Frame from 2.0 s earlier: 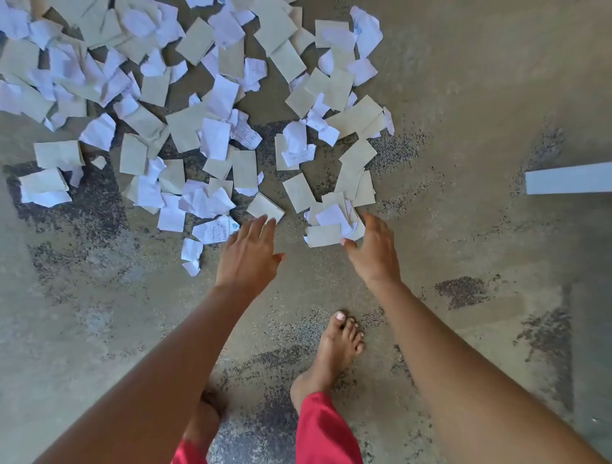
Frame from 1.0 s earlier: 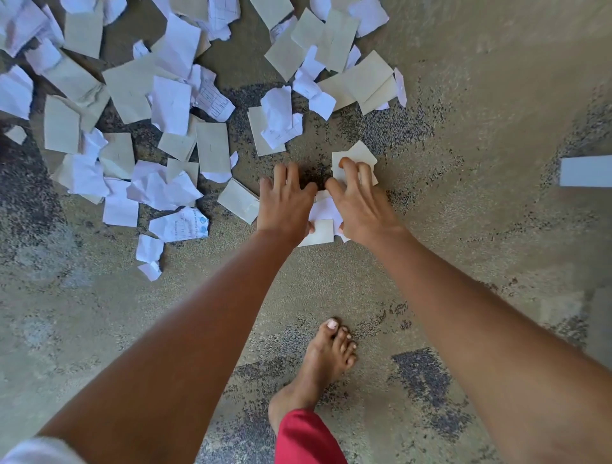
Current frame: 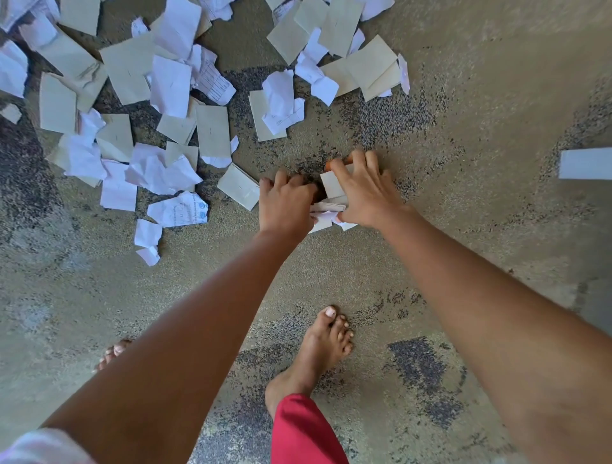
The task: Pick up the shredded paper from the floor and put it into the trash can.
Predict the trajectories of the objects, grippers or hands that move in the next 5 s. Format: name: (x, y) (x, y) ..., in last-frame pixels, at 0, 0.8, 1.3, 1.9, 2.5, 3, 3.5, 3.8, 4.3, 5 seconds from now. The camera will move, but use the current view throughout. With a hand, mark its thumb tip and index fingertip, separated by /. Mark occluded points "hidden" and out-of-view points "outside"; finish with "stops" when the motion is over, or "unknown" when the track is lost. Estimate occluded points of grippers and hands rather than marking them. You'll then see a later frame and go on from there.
handful of torn paper scraps: (318, 209) (258, 171) (18, 40) outside hidden outside outside hidden hidden hidden
handful of torn paper scraps: (336, 187) (300, 162) outside outside hidden outside outside hidden hidden hidden
handful of white and beige scraps: hidden hidden hidden hidden hidden hidden hidden hidden (336, 227) (316, 226)
left hand: (310, 214)/(309, 194) (240, 169)/(245, 154) outside unknown
right hand: (343, 218)/(336, 168) (298, 181)/(295, 160) outside outside unknown

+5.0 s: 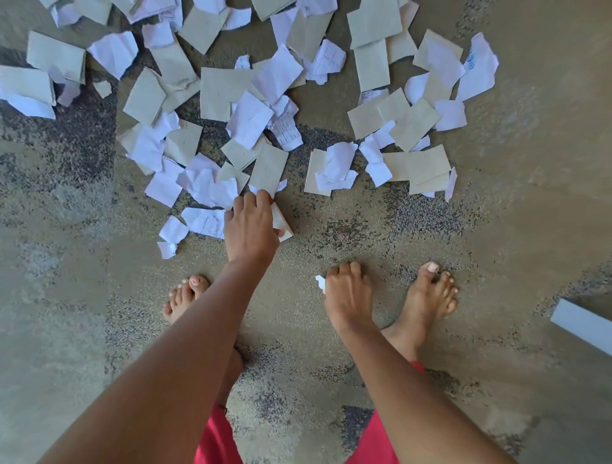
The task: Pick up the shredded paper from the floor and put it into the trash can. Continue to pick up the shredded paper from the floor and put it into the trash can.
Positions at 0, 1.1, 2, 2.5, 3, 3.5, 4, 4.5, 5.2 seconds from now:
handful of white and beige scraps: (266, 174) (275, 168) (244, 108) (247, 119) (237, 115) outside outside outside outside
handful of white and beige scraps: (323, 283) (318, 179) (260, 89) (263, 104) (300, 95) outside outside outside outside
left hand: (280, 231)/(263, 204) (271, 183)/(262, 149) (241, 126)/(229, 86) (240, 119)/(227, 93) (231, 105)/(218, 104) outside unknown
right hand: (332, 283)/(337, 274) (328, 184)/(321, 149) (267, 103)/(267, 94) (272, 115)/(271, 84) (301, 97)/(304, 83) outside unknown

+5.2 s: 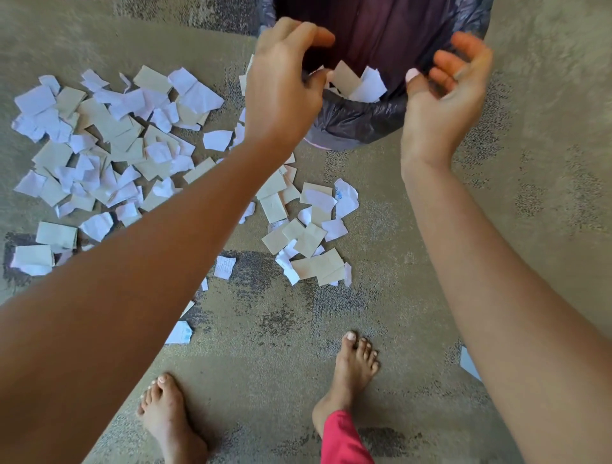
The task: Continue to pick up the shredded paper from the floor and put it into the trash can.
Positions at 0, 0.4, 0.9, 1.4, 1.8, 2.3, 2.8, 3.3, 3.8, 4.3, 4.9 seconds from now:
handful of beige paper scraps: (296, 239) (296, 239) (292, 246) (292, 242) (307, 241) (305, 244) (274, 244) (256, 150) outside (344, 80) (344, 80)
handful of grey-white paper scraps: (323, 266) (323, 266) (322, 266) (337, 248) (310, 209) (305, 219) (317, 241) (341, 157) outside (394, 39) (366, 87)
left hand: (329, 69)/(326, 38) (279, 243)/(274, 223) (286, 284)/(291, 269) (284, 259)/(280, 251) (294, 247)/(291, 234) (287, 248)/(279, 227) (267, 250)/(265, 243) (255, 148)/(247, 146) outside (354, 31)/(334, 11) (296, 237)/(295, 227)
right hand: (411, 79)/(450, 49) (346, 235)/(370, 224) (319, 277)/(345, 264) (334, 258)/(340, 252) (321, 219)/(320, 201) (320, 229)/(306, 199) (327, 242)/(324, 232) (352, 152)/(360, 138) outside (404, 52)/(414, 32) (388, 181)/(393, 174)

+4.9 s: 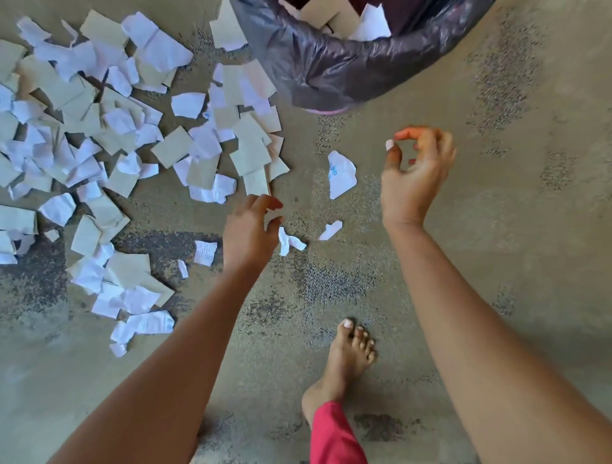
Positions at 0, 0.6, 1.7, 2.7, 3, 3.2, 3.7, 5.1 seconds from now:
handful of white paper scraps: (290, 242) (291, 241) (204, 250) (98, 321) (115, 336) (122, 342) (126, 337) (97, 316)
handful of blue-marked white scraps: (341, 174) (338, 172) (299, 257) (254, 271) (205, 285) (191, 288) (162, 328) (192, 282)
left hand: (280, 220)/(279, 208) (287, 246)/(291, 227) (205, 254)/(193, 243) (112, 315)/(101, 318) (131, 336)/(119, 335) (136, 345)/(124, 344) (127, 344)/(115, 336) (107, 313)/(99, 313)
right hand: (389, 151)/(395, 142) (330, 199)/(335, 159) (305, 256)/(295, 234) (261, 276)/(251, 254) (211, 282)/(205, 275) (199, 279)/(191, 275) (163, 327)/(150, 313) (198, 287)/(193, 270)

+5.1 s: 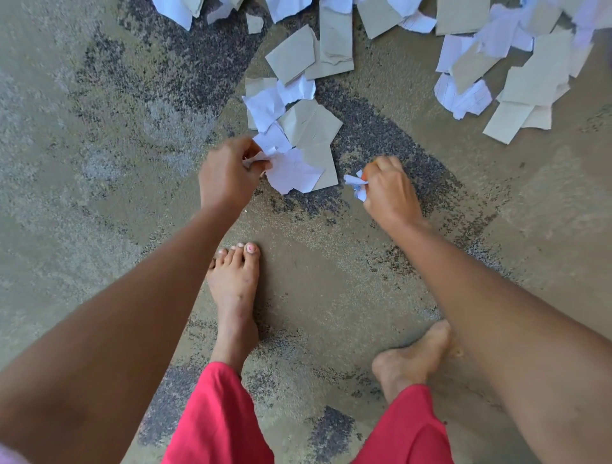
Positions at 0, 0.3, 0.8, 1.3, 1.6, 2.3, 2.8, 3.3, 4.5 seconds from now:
handful of white paper scraps: (258, 158) (258, 157) (280, 155) (287, 154) (287, 159) (494, 36) hidden hidden hidden
handful of blue-marked white scraps: (357, 184) (359, 177) (305, 142) (307, 132) (322, 140) outside hidden outside hidden
left hand: (269, 161)/(258, 156) (276, 165)/(261, 152) (287, 170)/(272, 155) (285, 167)/(274, 142) (283, 169)/(281, 155) (492, 43)/(474, 44) unknown
right hand: (365, 193)/(370, 172) (369, 181)/(370, 155) (314, 147)/(327, 86) (319, 149)/(326, 113) (331, 161)/(338, 136) outside unknown

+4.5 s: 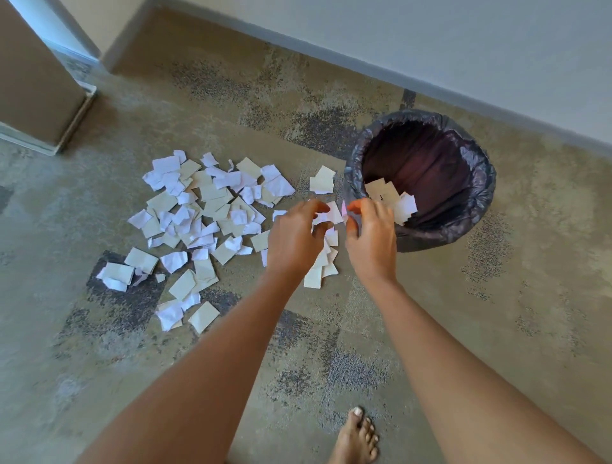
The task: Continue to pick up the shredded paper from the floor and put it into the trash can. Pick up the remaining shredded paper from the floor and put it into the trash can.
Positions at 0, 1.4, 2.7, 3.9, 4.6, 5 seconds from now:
small bunch of paper scraps: (170, 314) (167, 369) (160, 316) (182, 303) (176, 274) (246, 201)
stack of beige paper scraps: (203, 317) (196, 326) (173, 259) (197, 273) (248, 253) (319, 212)
left hand: (319, 225)/(318, 212) (173, 373)/(161, 365) (168, 317)/(162, 313) (185, 304)/(183, 299) (193, 273)/(187, 268) (262, 206)/(259, 206)
right hand: (344, 220)/(344, 213) (205, 322)/(190, 312) (166, 267)/(171, 261) (193, 272)/(198, 260) (245, 253)/(253, 231) (316, 209)/(315, 200)

